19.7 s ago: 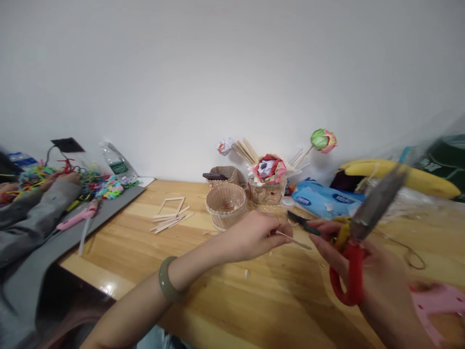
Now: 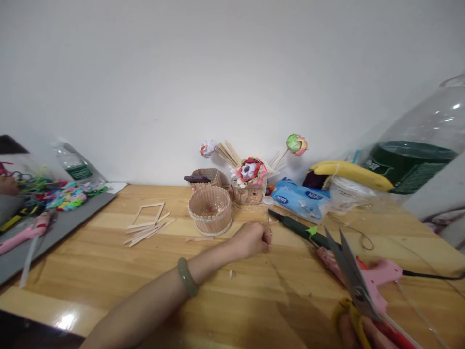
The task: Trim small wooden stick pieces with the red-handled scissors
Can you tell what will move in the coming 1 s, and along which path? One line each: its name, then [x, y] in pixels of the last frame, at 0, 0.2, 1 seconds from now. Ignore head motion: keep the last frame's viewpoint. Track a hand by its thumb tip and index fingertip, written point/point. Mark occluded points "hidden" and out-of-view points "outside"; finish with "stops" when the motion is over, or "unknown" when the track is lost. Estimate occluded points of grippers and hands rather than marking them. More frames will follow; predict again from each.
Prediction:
scissors with red and yellow handles: hidden [334, 271] [284, 227]
left hand: [268, 251]/[270, 248] [269, 240]/[267, 237] [267, 241]/[261, 243]

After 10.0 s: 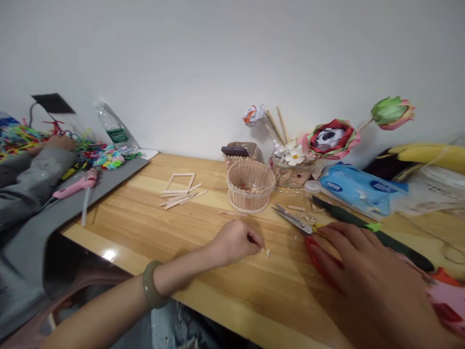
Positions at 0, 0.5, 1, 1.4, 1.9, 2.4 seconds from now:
small wooden stick piece: [262, 249] [264, 248] [266, 259] [265, 262] [262, 260] [263, 266]
left hand: [256, 249]/[265, 251] [262, 249]/[265, 247] [261, 256]/[264, 258] [261, 260]/[266, 261] [255, 263]/[262, 258] [257, 259]/[264, 260]
right hand: [320, 252]/[311, 243] [275, 256]/[274, 261] [278, 259]/[273, 265] [278, 262]/[273, 267] [279, 268]/[277, 273] [279, 269]/[276, 273]

